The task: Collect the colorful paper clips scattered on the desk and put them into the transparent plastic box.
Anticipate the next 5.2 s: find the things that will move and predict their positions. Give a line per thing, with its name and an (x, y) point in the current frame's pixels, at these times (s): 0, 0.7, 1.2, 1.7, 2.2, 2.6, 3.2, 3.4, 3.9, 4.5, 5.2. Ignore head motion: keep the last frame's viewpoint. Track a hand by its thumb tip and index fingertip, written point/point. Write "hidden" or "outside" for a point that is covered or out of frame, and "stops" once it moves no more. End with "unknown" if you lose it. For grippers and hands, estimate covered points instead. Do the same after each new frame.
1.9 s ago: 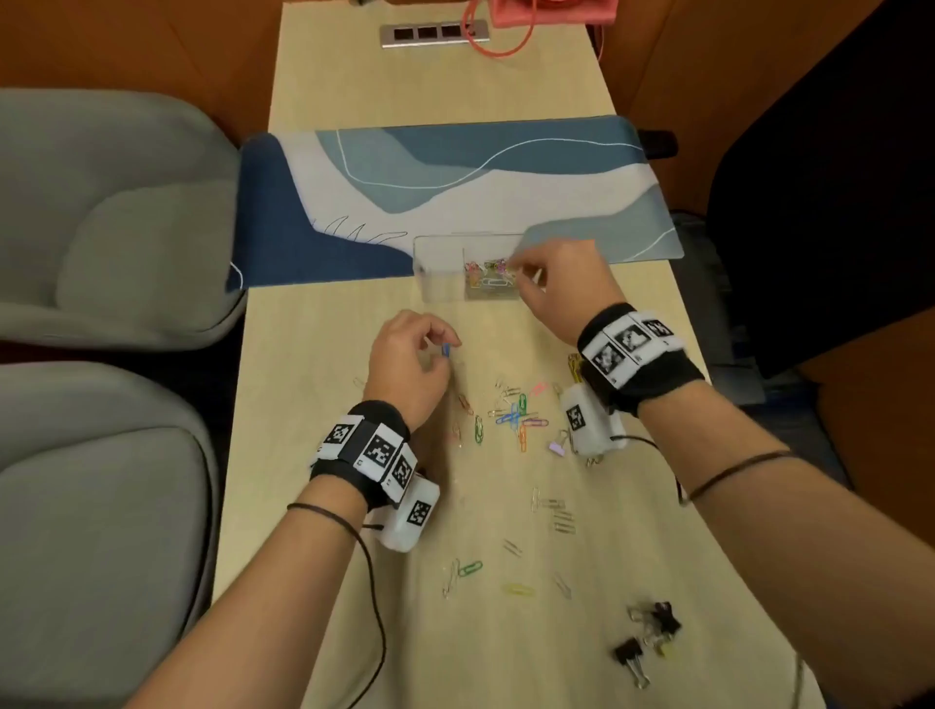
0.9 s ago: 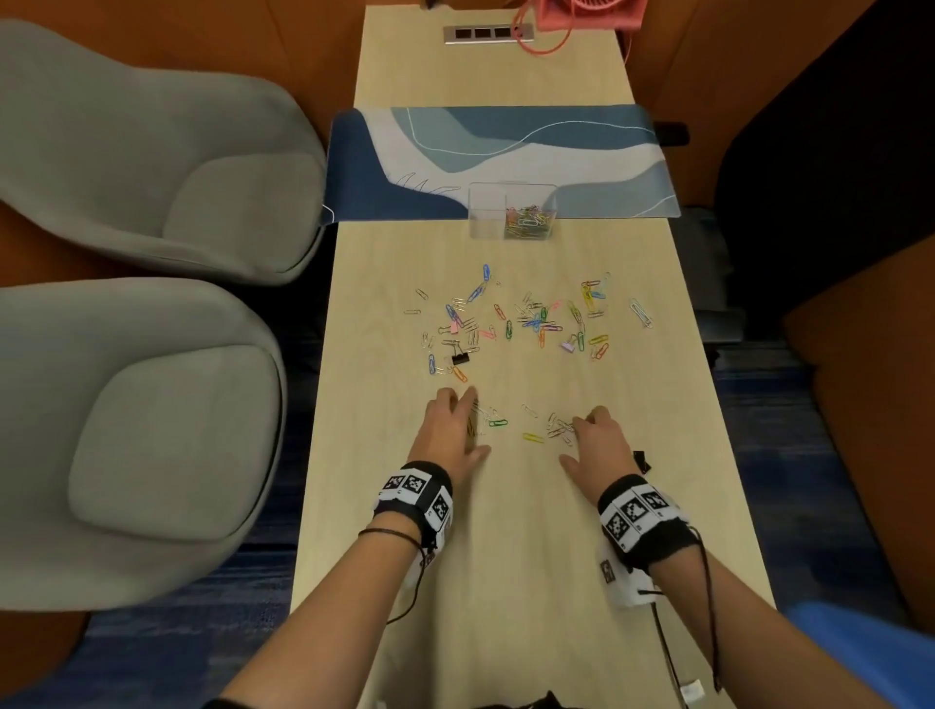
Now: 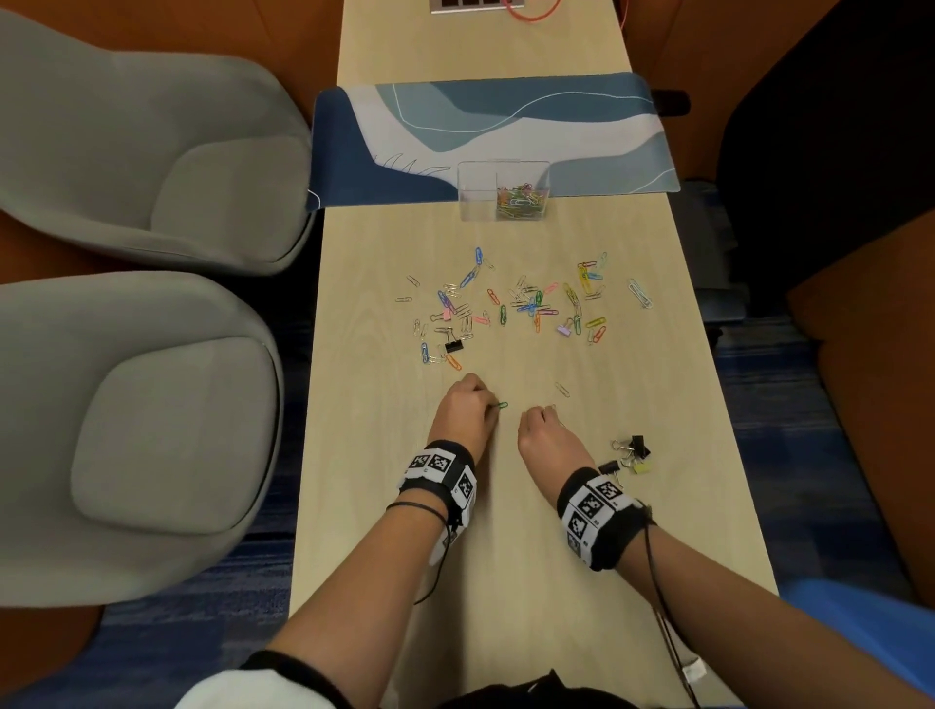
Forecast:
yellow paper clip: hidden hidden (585, 242) (572, 144) (557, 146) (538, 171) hidden hidden hidden hidden hidden
white paper clip: (640, 294) (640, 294) (640, 294) (640, 294) (640, 294) (640, 294) (640, 294) hidden hidden hidden (589, 139)
left hand: (492, 412)/(494, 411) (494, 397)/(492, 391) (492, 312)/(491, 307) (510, 141)/(516, 130) (518, 171)/(526, 163) (500, 175)/(516, 164) (561, 284)/(600, 250) (570, 286)/(603, 267) (560, 300)/(560, 303) (538, 274)/(541, 270) (534, 150)/(533, 143)
right hand: (551, 441)/(537, 433) (537, 403)/(530, 410) (583, 260)/(588, 248) (563, 160)/(569, 151) (553, 160)/(554, 149) (533, 172)/(528, 168) (657, 278)/(643, 264) (652, 310)/(635, 281) (603, 321)/(595, 295) (611, 315)/(603, 315) (585, 155)/(586, 142)

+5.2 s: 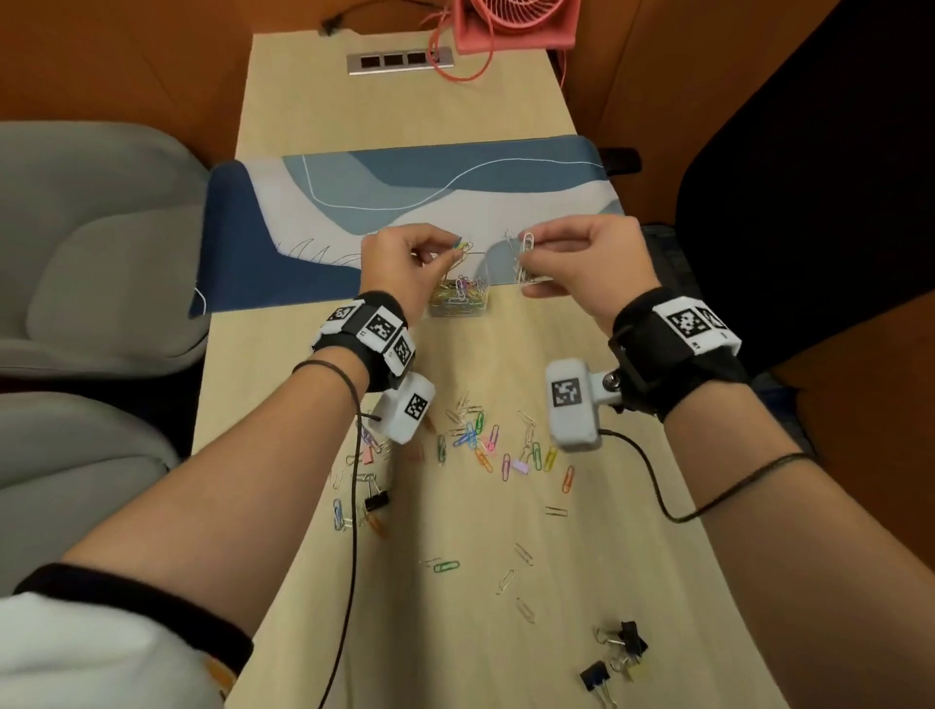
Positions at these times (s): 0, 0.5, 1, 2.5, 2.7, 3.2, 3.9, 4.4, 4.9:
bunch of blue and green paper clips: (469, 433) (469, 433) (469, 433) (460, 468) (462, 434) (437, 248) hidden hidden hidden
left hand: (461, 249)/(459, 240) (455, 278)/(460, 254) (398, 317)/(422, 284) (463, 479)/(467, 472) (461, 445)/(465, 436) (439, 255)/(439, 243) (453, 275)/(453, 265) (389, 340)/(409, 330) (405, 448)/(429, 407)
right hand: (524, 264)/(524, 246) (517, 254)/(517, 237) (454, 270)/(442, 262) (554, 491)/(537, 489) (555, 484)/(556, 489) (523, 291)/(526, 277) (494, 231)/(491, 220) (463, 268)/(450, 268) (493, 448)/(463, 417)

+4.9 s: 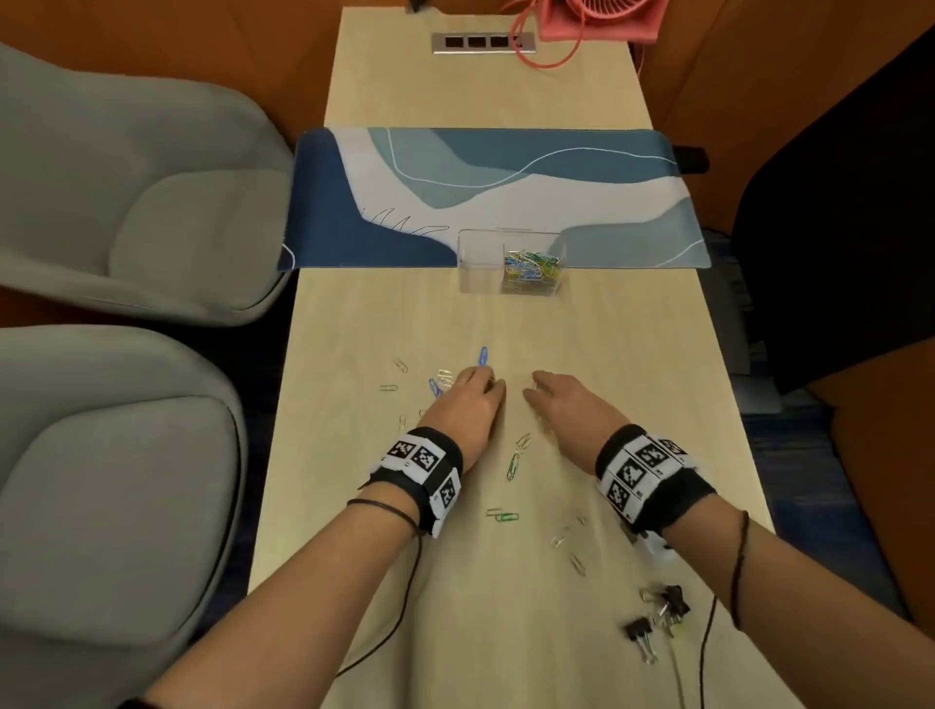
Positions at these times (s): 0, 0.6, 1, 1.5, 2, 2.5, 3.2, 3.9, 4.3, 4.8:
blue paper clip: (482, 357) hidden hidden hidden (544, 232) (536, 246) hidden hidden hidden hidden
blue paper clip: (409, 462) (409, 462) (409, 462) (409, 462) (409, 462) (409, 462) hidden hidden (418, 511) (431, 496)
left hand: (477, 408)/(499, 375) (480, 480)/(492, 473) (484, 509)/(492, 495) (500, 391)/(503, 383) (536, 235)/(541, 224) (538, 252)/(543, 238) (420, 345)/(453, 329) (399, 489)/(403, 471) (414, 524)/(413, 483) (430, 506)/(431, 506)
right hand: (556, 419)/(528, 388) (560, 476)/(538, 472) (564, 459)/(553, 463) (579, 391)/(577, 378) (619, 224)/(624, 210) (587, 207)/(588, 199) (555, 274)/(539, 271) (525, 519)/(497, 480) (507, 526)/(482, 482) (526, 528)/(504, 525)

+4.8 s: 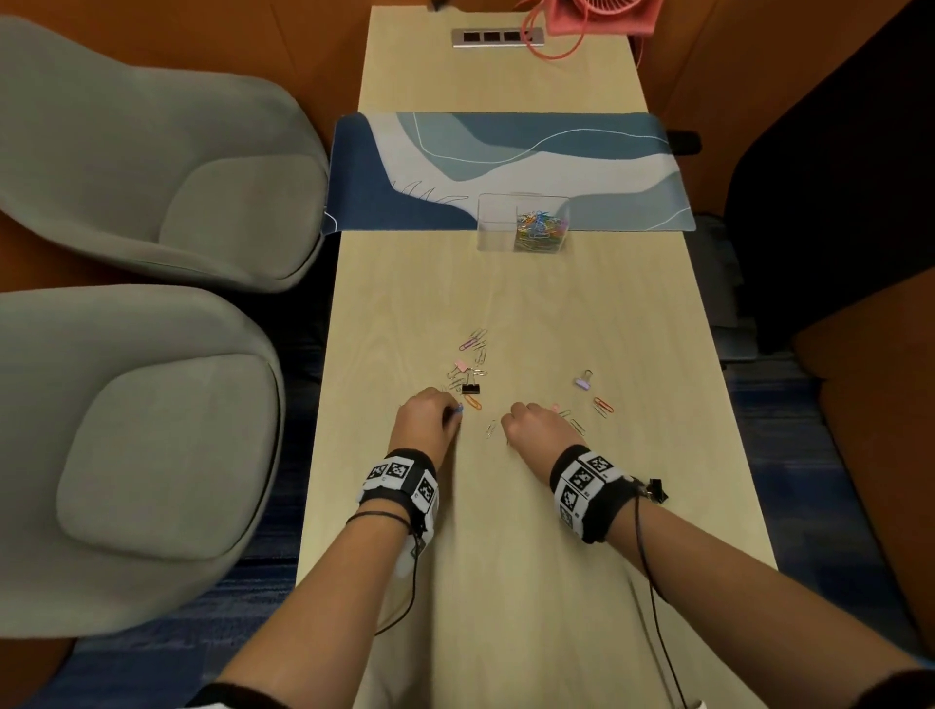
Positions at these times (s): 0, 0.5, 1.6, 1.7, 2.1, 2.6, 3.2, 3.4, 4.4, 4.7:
red paper clip: (603, 405) (603, 405) (603, 405) (603, 405) (603, 405) (603, 405) hidden hidden hidden (542, 431)
blue paper clip: (457, 408) (474, 330) hidden hidden hidden hidden hidden hidden hidden hidden
left hand: (457, 415)/(457, 415) (472, 341)/(475, 335) (541, 211)/(543, 201) (539, 209)/(547, 203) (502, 224)/(521, 206) (446, 316)/(481, 307) (410, 413)/(431, 372) (411, 447)/(426, 411) (517, 474)/(508, 429) (520, 461)/(518, 459)
right hand: (535, 428)/(518, 429) (559, 355)/(558, 348) (586, 179)/(590, 172) (582, 179)/(585, 172) (550, 195)/(536, 198) (558, 224)/(542, 224) (574, 438)/(571, 418) (571, 444)/(558, 401) (569, 461)/(542, 424) (576, 511)/(551, 470)

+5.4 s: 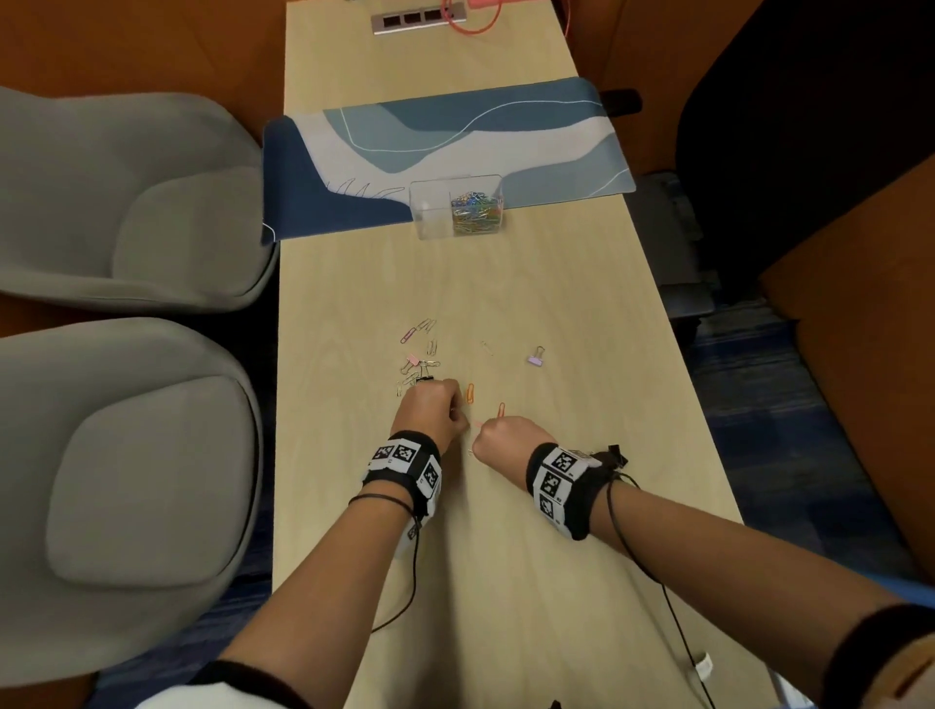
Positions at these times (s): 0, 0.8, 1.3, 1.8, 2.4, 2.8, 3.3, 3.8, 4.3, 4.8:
black binder clip: (425, 379) (425, 379) (425, 379) (425, 379) (425, 379) (423, 391) (422, 386) (408, 377) (428, 368) (585, 434)
left hand: (451, 416)/(456, 414) (468, 192)/(468, 181) (483, 181)/(488, 175) (452, 193)/(454, 194) (400, 365)/(410, 343) (427, 401)/(425, 383) (429, 391)/(430, 385) (419, 384)/(423, 371) (436, 375)/(437, 364) (594, 443)/(589, 422)
right hand: (510, 440)/(501, 447) (540, 200)/(541, 196) (522, 142)/(522, 137) (482, 179)/(468, 178) (495, 326)/(461, 315) (460, 349)/(422, 328) (537, 348)/(517, 331) (534, 367)/(539, 365) (589, 436)/(594, 428) (589, 373)/(591, 374)

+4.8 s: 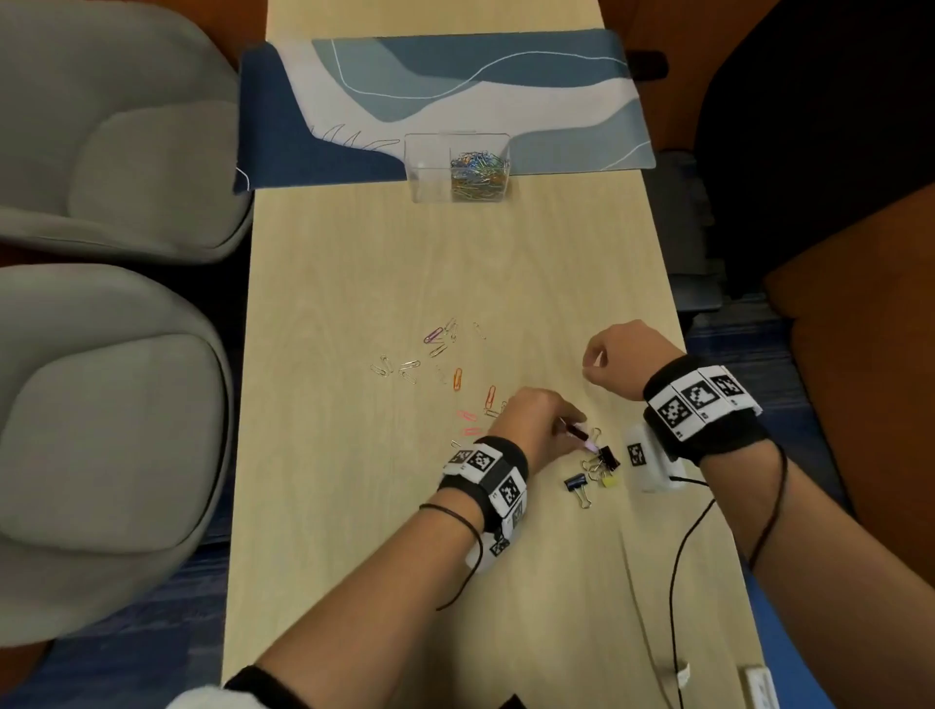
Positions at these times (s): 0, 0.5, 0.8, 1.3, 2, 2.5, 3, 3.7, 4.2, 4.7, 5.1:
orange paper clip: (457, 379) (457, 379) (457, 379) (449, 414) hidden hidden hidden hidden (529, 232) (525, 72) (516, 115)
purple paper clip: (434, 335) (415, 353) (403, 364) hidden hidden hidden (392, 368) stops
left hand: (587, 444)/(583, 421) (404, 363)/(443, 327) (376, 415)/(406, 372) (415, 403)/(427, 358) (411, 412)/(419, 402) (403, 415)/(418, 409) (406, 440)/(422, 410) (421, 405)/(427, 398) (427, 254)/(433, 242) (473, 121)/(479, 109) (461, 142)/(480, 134)
right hand: (588, 367)/(590, 369) (502, 350)/(468, 316) (526, 427)/(486, 397) (497, 453)/(461, 391) (504, 449)/(487, 450) (522, 482)/(505, 480) (533, 487)/(514, 484) (498, 403)/(496, 401) (529, 236)/(533, 233) (523, 74)/(526, 69) (513, 122)/(517, 112)

